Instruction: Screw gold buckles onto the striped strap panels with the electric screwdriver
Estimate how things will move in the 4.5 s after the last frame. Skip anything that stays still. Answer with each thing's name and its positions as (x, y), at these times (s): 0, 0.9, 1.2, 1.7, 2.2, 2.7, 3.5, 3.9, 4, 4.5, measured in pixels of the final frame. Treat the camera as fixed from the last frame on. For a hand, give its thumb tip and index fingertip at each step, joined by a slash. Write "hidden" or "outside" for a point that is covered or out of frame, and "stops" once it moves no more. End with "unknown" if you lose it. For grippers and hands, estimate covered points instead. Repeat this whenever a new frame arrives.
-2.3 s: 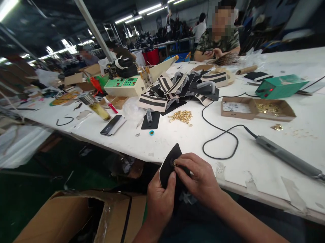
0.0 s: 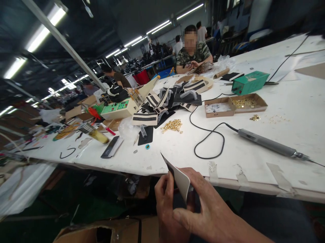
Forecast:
black and beige striped strap panel: (180, 184) (235, 193) (237, 199) (239, 199) (236, 199) (234, 192) (229, 180) (236, 194) stops
left hand: (186, 193)/(172, 175) (227, 161)/(222, 158) (225, 164)/(223, 166) (220, 167)/(221, 164) (220, 167)/(221, 164) (218, 159)/(217, 145) (219, 165)/(222, 159) (223, 167)/(223, 160) (224, 168)/(223, 160) (225, 169)/(223, 160)
right hand: (180, 203)/(174, 178) (234, 155)/(227, 162) (228, 161)/(228, 167) (224, 162)/(225, 165) (228, 163)/(231, 165) (226, 160)/(229, 161) (268, 119)/(267, 118) (264, 120)/(266, 121) (265, 121)/(267, 122) (260, 115)/(259, 118)

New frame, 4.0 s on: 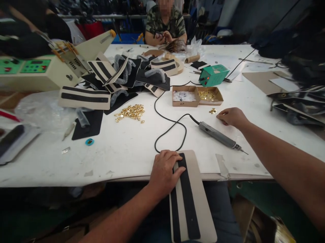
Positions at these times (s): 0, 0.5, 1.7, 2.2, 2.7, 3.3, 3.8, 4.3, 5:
gray electric screwdriver: (218, 136) (218, 136) (218, 136) (218, 136) (218, 136) (219, 123) (205, 132) (202, 135) (199, 141)
round-headed gold screw: hidden (217, 110) (182, 159) (182, 160) (182, 163) (182, 162) (182, 162) (182, 163) hidden
right hand: (218, 117)/(220, 118) (218, 113)/(216, 115) (183, 162)/(185, 165) (183, 162)/(186, 163) (198, 146)/(199, 144) (220, 124)/(213, 126) (185, 139)/(192, 144) (179, 144)/(188, 150) (177, 154)/(183, 153)

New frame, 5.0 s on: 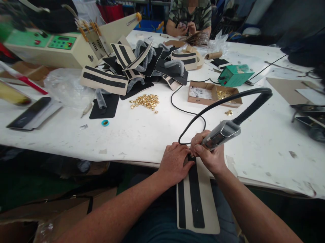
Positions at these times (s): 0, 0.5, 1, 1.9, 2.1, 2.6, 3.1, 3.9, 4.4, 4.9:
black and beige striped strap panel: (196, 191) (196, 191) (196, 193) (193, 190) (191, 190) (190, 181) (180, 180) (157, 175) (172, 186) (176, 195)
gray electric screwdriver: (218, 136) (218, 141) (221, 132) (225, 135) stops
gold buckle: hidden hidden hidden hidden hidden hidden (151, 112) (158, 171) (179, 183) (176, 180)
round-headed gold screw: hidden hidden (191, 157) (190, 158) (190, 160) (188, 164) hidden hidden hidden hidden
left hand: (194, 162)/(193, 155) (194, 161)/(193, 156) (193, 164)/(192, 156) (192, 168)/(191, 156) (181, 171)/(187, 160) (197, 214)/(205, 209) unknown
right hand: (194, 146)/(198, 145) (193, 147)/(197, 149) (204, 146)/(199, 140) (212, 168)/(198, 157) (210, 175)/(196, 166) (172, 131)/(172, 131) (152, 115)/(152, 114) (163, 174)/(159, 173) (181, 186)/(180, 187) (181, 197)/(179, 183)

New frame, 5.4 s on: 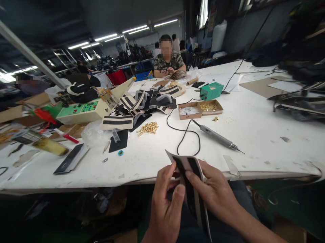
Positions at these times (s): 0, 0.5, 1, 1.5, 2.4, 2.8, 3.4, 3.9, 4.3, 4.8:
black and beige striped strap panel: (193, 192) (200, 190) (202, 199) (206, 196) (200, 190) (196, 180) (196, 175) (199, 191) (199, 194) (201, 196)
round-headed gold screw: hidden (202, 212) (206, 229) (205, 221) (202, 210) (202, 210) (201, 210) (200, 210) (201, 211) (203, 213)
round-headed gold screw: hidden hidden hidden hidden hidden hidden hidden hidden (216, 128) (191, 162)
left hand: (179, 186)/(175, 165) (189, 160)/(181, 149) (192, 167)/(186, 154) (191, 169)/(186, 159) (191, 164)/(192, 161) (189, 164)/(191, 160) (189, 164)/(190, 160) (192, 167)/(191, 162) stops
right hand: (188, 172)/(181, 168) (195, 164)/(192, 167) (196, 164)/(203, 173) (193, 167)/(198, 170) (196, 162)/(198, 164) (212, 134)/(214, 136) (228, 120)/(227, 121) (229, 120)/(231, 123) (216, 129)/(218, 130) (192, 164)/(193, 167)

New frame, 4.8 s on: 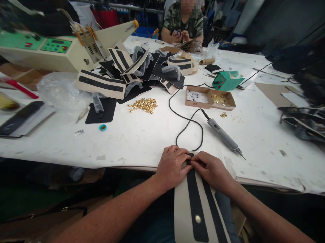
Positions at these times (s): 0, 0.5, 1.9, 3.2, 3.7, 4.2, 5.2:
black and beige striped strap panel: (198, 199) (199, 199) (198, 200) (200, 204) (199, 204) (200, 205) (197, 202)
gray electric screwdriver: (223, 136) (223, 136) (246, 119) (225, 144) (222, 146) (225, 144) (222, 134)
round-headed gold screw: (198, 219) (199, 219) (198, 219) (199, 219) (198, 219) (198, 218) (191, 222)
left hand: (192, 166)/(192, 159) (193, 166)/(192, 158) (192, 166)/(192, 158) (193, 165)/(192, 161) (193, 164)/(192, 161) (193, 165)/(193, 161) (175, 170)/(193, 158)
right hand: (193, 162)/(193, 164) (192, 160)/(194, 163) (245, 121)/(231, 120) (195, 152)/(201, 152) (194, 151)/(200, 154) (196, 151)/(201, 154) (221, 139)/(222, 131)

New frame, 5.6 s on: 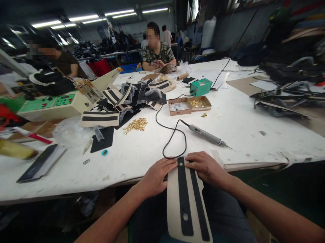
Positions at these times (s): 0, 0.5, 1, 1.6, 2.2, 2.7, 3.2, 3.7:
black and beige striped strap panel: (187, 199) (171, 149) (165, 150) (165, 154) (169, 156) (169, 156) (167, 166) (172, 166)
gold buckle: hidden (164, 129) (157, 132) (156, 136) (163, 139) (160, 138) (158, 145) (170, 152)
gold buckle: hidden (174, 161) (175, 162) hidden hidden (172, 163) (175, 190) hidden
left hand: (169, 179)/(181, 164) (165, 152)/(172, 151) (165, 154)/(170, 152) (162, 153)/(171, 154) (166, 154)/(173, 157) (163, 154)/(170, 153) unknown
right hand: (196, 168)/(184, 168) (182, 154)/(183, 147) (174, 163)/(174, 161) (174, 163)/(173, 161) (177, 169)/(172, 168) (184, 165)/(182, 158) (182, 171)/(187, 174) (172, 155)/(168, 149)

